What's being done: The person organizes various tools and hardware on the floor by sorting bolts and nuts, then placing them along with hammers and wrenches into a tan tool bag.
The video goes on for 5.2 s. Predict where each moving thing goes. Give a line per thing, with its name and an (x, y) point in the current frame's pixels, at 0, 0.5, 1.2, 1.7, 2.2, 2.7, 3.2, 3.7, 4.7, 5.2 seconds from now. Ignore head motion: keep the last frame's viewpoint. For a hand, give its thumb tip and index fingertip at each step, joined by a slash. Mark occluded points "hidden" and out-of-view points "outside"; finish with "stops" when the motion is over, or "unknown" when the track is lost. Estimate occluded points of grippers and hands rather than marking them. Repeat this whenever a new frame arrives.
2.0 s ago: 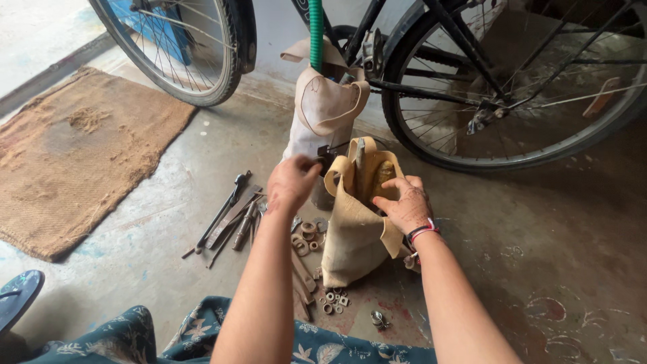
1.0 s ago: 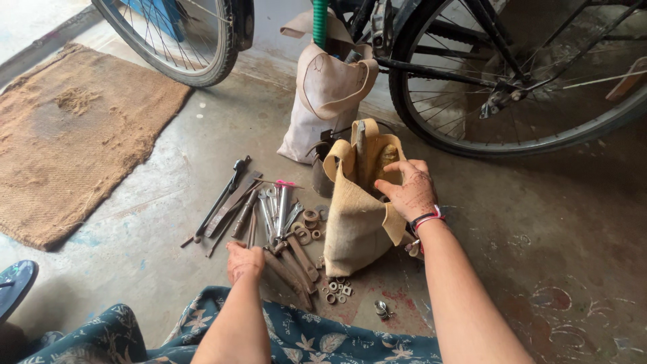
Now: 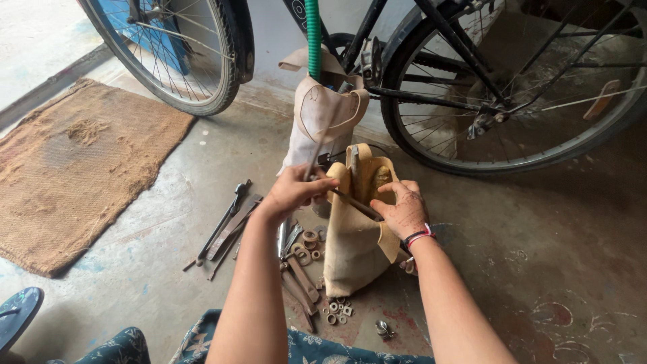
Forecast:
pair of thin metal files: (326, 185) (376, 173) (359, 176) (344, 189) hidden hidden hidden hidden hidden hidden
flat rusty metal file: (235, 226) (235, 226) (235, 226) (235, 226) (235, 226) (235, 226) (246, 207) (249, 206) (358, 178) (398, 196)
left hand: (336, 184)/(328, 187) (364, 195)/(358, 193) (338, 171)/(333, 171) (344, 172)/(343, 167) (313, 162)/(312, 158) (263, 245)/(234, 222) (240, 265)/(215, 234) (238, 240)/(238, 244) (332, 170)/(304, 164) (382, 175)/(371, 173)
right hand: (373, 205)/(383, 190) (375, 202)/(383, 190) (375, 202)/(382, 192) (372, 208)/(381, 191) (372, 208)/(381, 191) (368, 205)/(378, 190) (362, 204)/(371, 189) (364, 204)/(374, 189) (369, 208)/(403, 169) (372, 215)/(403, 174)

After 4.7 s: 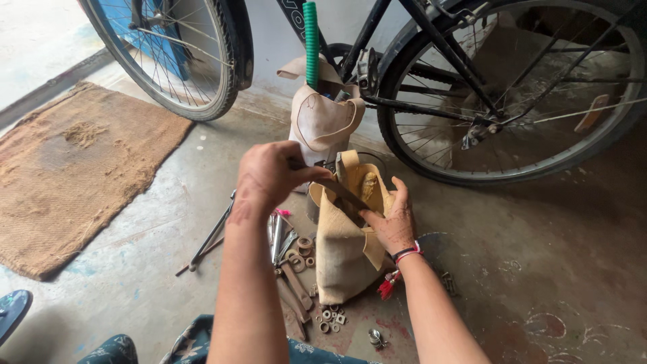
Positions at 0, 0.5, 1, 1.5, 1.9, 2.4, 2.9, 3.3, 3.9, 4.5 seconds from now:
tan canvas tool bag: (350, 238) (353, 250) (354, 254) (357, 250) (366, 250) (367, 248) (349, 238) (345, 232) stops
flat rusty metal file: (338, 189) (379, 205) (405, 233) (406, 211) (391, 200) hidden hidden hidden hidden hidden
thin metal rod with hooked tip: (230, 262) (230, 262) (230, 262) (230, 262) (230, 262) (230, 262) (230, 262) (230, 262) (255, 244) (254, 222)
left hand: (326, 177)/(299, 170) (374, 183)/(364, 181) (369, 184)/(362, 183) (365, 178)/(359, 173) (371, 183)/(363, 176) (363, 215)/(355, 211) (293, 185)/(276, 180) (263, 274)/(249, 260) (236, 280)/(233, 274) (243, 243)/(258, 241)
right hand: (363, 214)/(396, 177) (366, 221)/(397, 182) (364, 221)/(386, 189) (363, 220)/(384, 186) (384, 213)/(387, 190) (379, 219)/(383, 192) (386, 216)/(375, 189) (379, 214)/(372, 190) stops

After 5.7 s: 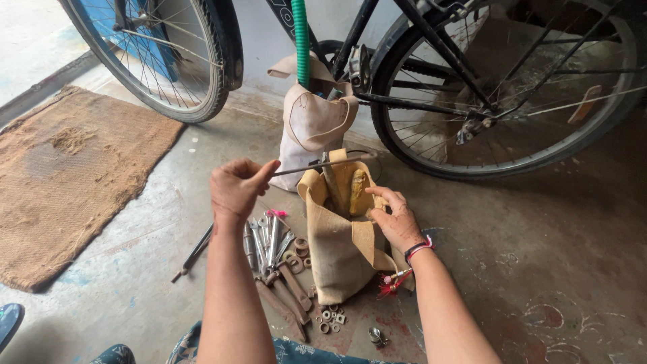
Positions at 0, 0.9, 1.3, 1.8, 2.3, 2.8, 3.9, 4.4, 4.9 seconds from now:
cylindrical metal socket tool: (250, 246) (250, 246) (250, 242) (250, 240) (250, 233) (267, 166) hidden hidden hidden
long black wrench: (198, 250) (198, 250) (198, 250) (198, 250) (198, 250) (198, 250) (198, 250) (198, 250) (229, 214)
long thin rusty rod: (190, 264) (190, 264) (190, 264) (190, 264) (190, 264) (190, 264) (190, 264) (190, 264) (235, 216)
left hand: (276, 164)/(267, 178) (340, 180)/(331, 173) (257, 221)/(253, 220) (264, 269)/(258, 258) (243, 240)/(249, 242) (259, 171)/(250, 189) (338, 181)/(337, 181) (259, 237)/(232, 224) (212, 277)/(190, 253)

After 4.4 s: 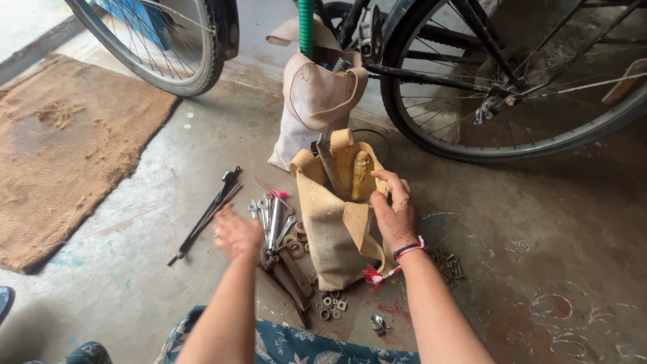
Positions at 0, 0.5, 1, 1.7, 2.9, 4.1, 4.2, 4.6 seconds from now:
tan canvas tool bag: (338, 219) (338, 219) (338, 219) (338, 219) (353, 237) (361, 256) (359, 257) (353, 252)
long black wrench: (210, 210) (216, 200) (232, 204) (245, 216) (354, 126) (389, 172) (388, 168) (361, 159)
long thin rusty rod: (206, 224) (219, 206) (238, 210) (260, 229) (257, 319) stops
left hand: (255, 218)/(227, 203) (207, 256)/(183, 231) (225, 250)/(219, 250) (260, 248)/(257, 252) (319, 169)/(325, 180) (354, 210)/(342, 179) (357, 197)/(345, 174) (364, 185)/(353, 175)
right hand: (375, 193)/(375, 173) (377, 188)/(374, 169) (377, 189)/(375, 170) (381, 189)/(379, 170) (373, 176)/(368, 149) (355, 189)/(362, 190) (356, 190)/(359, 186) (353, 198)/(355, 187)

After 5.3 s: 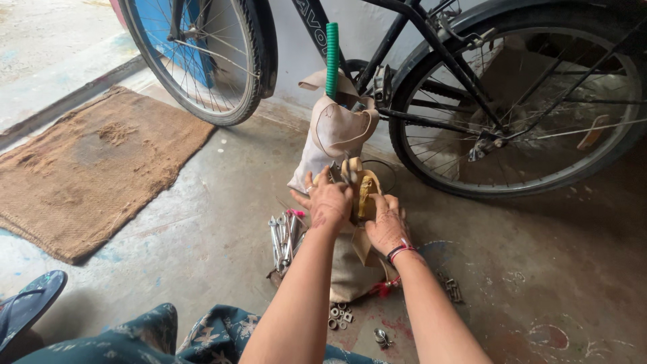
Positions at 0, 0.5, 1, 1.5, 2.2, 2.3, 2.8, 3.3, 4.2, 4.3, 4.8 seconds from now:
tan canvas tool bag: (355, 249) (350, 236) (343, 234) (343, 234) (343, 234) (343, 234) (343, 234) (343, 234) (356, 246) (360, 243) (364, 252)
long black wrench: (349, 177) (355, 214) (355, 214) (355, 214) (355, 214) (355, 214) (355, 214) (355, 214) hidden hidden hidden
long thin rusty rod: (297, 258) (297, 258) (297, 258) (292, 228) (284, 173) (298, 163) (328, 183) (327, 182) hidden hidden hidden
left hand: (351, 191)/(346, 188) (323, 185)/(315, 174) (305, 280)/(285, 263) (290, 272)/(284, 259) (277, 203)/(286, 216) (285, 194)/(286, 201) (290, 186)/(283, 187) (320, 161)/(311, 162) (338, 186)/(334, 184) (344, 203)/(333, 190) (369, 211)/(364, 201)
right hand: (370, 225)/(373, 196) (372, 221)/(368, 193) (369, 224)/(365, 201) (368, 225)/(365, 202) (366, 223)/(364, 201) (366, 223)/(364, 201) (367, 225)/(365, 202) (366, 225)/(366, 201) (387, 213)/(377, 205) (399, 210)/(387, 204) (378, 211)/(379, 171)

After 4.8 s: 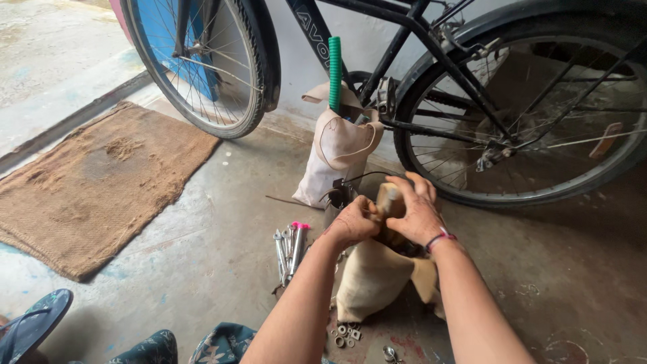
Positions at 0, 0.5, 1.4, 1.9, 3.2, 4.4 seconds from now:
tan canvas tool bag: (378, 265) (385, 262) (377, 248) (378, 250) (376, 261) (376, 254)
short thin metal rod: (287, 201) (287, 201) (287, 201) (291, 213) (395, 181) hidden
left hand: (382, 222)/(377, 212) (309, 220)/(295, 214) (287, 218)/(293, 208) (284, 225)/(284, 216) (399, 195)/(390, 190) (306, 297)/(266, 290)
right hand: (391, 222)/(391, 182) (378, 202)/(378, 186) (368, 197)/(366, 175) (368, 198)/(366, 178) (399, 224)/(402, 189) (394, 225)/(408, 189)

